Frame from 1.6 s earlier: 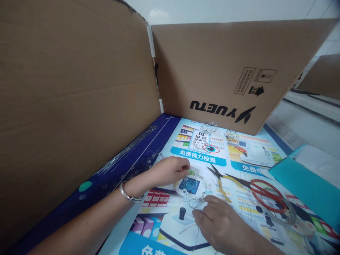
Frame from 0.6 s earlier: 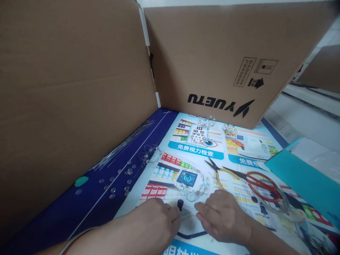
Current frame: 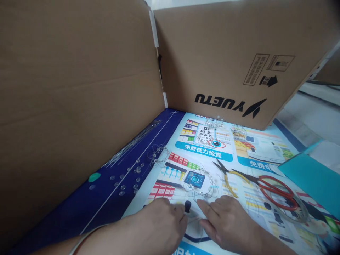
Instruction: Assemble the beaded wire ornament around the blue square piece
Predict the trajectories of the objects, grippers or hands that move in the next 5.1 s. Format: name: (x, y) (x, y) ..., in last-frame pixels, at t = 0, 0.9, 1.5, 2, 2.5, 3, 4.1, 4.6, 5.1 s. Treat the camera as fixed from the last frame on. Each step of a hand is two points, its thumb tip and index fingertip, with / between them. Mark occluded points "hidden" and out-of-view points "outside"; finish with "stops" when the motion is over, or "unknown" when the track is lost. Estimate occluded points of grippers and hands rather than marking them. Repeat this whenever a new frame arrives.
left hand: (172, 225)/(178, 229) (171, 221)/(177, 223) (172, 210)/(182, 207) (181, 190)/(188, 193) (186, 179)/(191, 179) (192, 171)/(195, 171) (202, 175)/(207, 166) (205, 175)/(208, 170) (204, 175)/(208, 172)
right hand: (202, 223)/(197, 203) (200, 224)/(196, 202) (201, 223)/(198, 201) (201, 226)/(197, 201) (202, 228)/(198, 201) (203, 229)/(199, 201) (203, 229)/(201, 203) (204, 229)/(201, 203) (202, 232)/(201, 201)

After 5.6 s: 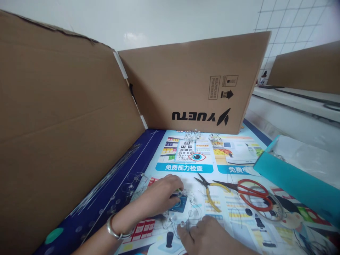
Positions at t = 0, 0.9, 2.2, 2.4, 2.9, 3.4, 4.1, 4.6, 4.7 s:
beaded wire ring ornament: (184, 208) (183, 206) (183, 208) (183, 209) (180, 209) (178, 210) (178, 217) stops
left hand: (178, 198)/(183, 192) (176, 199)/(180, 193) (177, 200)/(185, 196) (177, 200)/(185, 195) (174, 189)/(177, 189) (173, 187)/(174, 191) (173, 190)/(174, 195) stops
right hand: outside/(179, 226) outside/(179, 226) outside/(179, 226) outside/(179, 227) outside/(178, 228) (183, 247)/(177, 230) (184, 253)/outside (197, 200)/(193, 198) (196, 200)/(191, 199)

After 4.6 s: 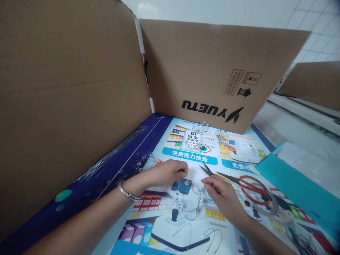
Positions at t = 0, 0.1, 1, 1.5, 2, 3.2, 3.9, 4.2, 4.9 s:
left hand: (186, 174)/(185, 179) (186, 174)/(186, 179) (183, 177)/(183, 182) (183, 179)/(183, 184) (184, 179)/(184, 184) (185, 183)/(183, 187) (185, 183)/(184, 188) (185, 182)/(183, 187) (184, 180)/(184, 184)
right hand: (209, 185)/(203, 183) (207, 185)/(202, 184) (195, 195)/(189, 196) (196, 188)/(192, 191) (199, 180)/(197, 179) (200, 180)/(198, 179) (199, 180)/(196, 180) (199, 182)/(196, 181) (197, 183)/(194, 183)

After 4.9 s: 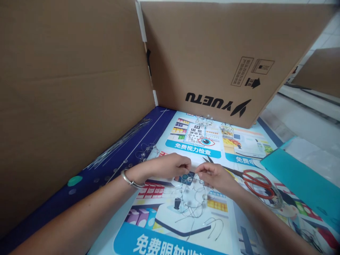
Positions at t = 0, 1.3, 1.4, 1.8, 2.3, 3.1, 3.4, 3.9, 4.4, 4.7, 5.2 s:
beaded wire ring ornament: (192, 194) (198, 188) (199, 187) (200, 189) (198, 197) (197, 200) (197, 205) (198, 201) (196, 196) (194, 194) (194, 193)
left hand: (186, 171)/(186, 175) (181, 194)/(183, 190) (181, 193)/(184, 190) (187, 180)/(181, 188) (191, 187)/(182, 195) (184, 190)/(183, 196) (184, 192)/(183, 198) (188, 189)/(184, 194) (182, 190)/(184, 186) (181, 187)/(185, 183) (183, 188)/(188, 180)
right hand: (200, 174)/(197, 175) (208, 175)/(206, 180) (209, 176)/(208, 181) (214, 179)/(210, 183) (210, 179)/(210, 184) (209, 180)/(201, 181) (207, 190)/(199, 187) (206, 187)/(205, 188) (207, 183)/(205, 184) (208, 182)/(208, 185) (208, 181)/(209, 186)

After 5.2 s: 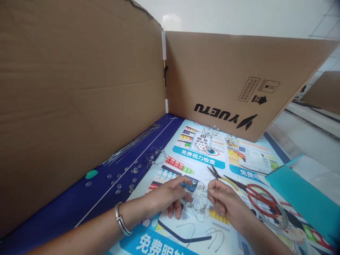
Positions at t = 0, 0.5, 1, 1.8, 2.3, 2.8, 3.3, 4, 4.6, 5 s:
left hand: (187, 192)/(193, 185) (188, 188)/(186, 188) (187, 190)/(185, 190) (183, 188)/(182, 187) (183, 188)/(182, 186) (186, 187)/(184, 187) (187, 187)/(184, 186) (187, 188)/(184, 187) (189, 190)/(186, 188) (190, 183)/(189, 188)
right hand: (211, 189)/(212, 194) (210, 188)/(211, 194) (205, 185)/(211, 194) (201, 187)/(203, 192) (203, 189)/(202, 186) (209, 191)/(205, 188) (210, 190)/(207, 191) (210, 188)/(208, 192) (209, 190)/(211, 197) (210, 192)/(214, 201)

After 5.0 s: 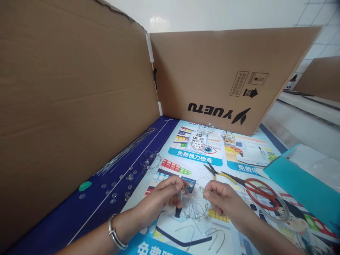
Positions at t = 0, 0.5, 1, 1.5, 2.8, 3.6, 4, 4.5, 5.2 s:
left hand: (183, 184)/(183, 190) (180, 177)/(187, 184) (182, 182)/(183, 181) (184, 180)/(183, 177) (180, 177)/(180, 183) (181, 179)/(181, 184) (181, 180)/(181, 184) (182, 182)/(182, 182) (186, 188)/(183, 185)

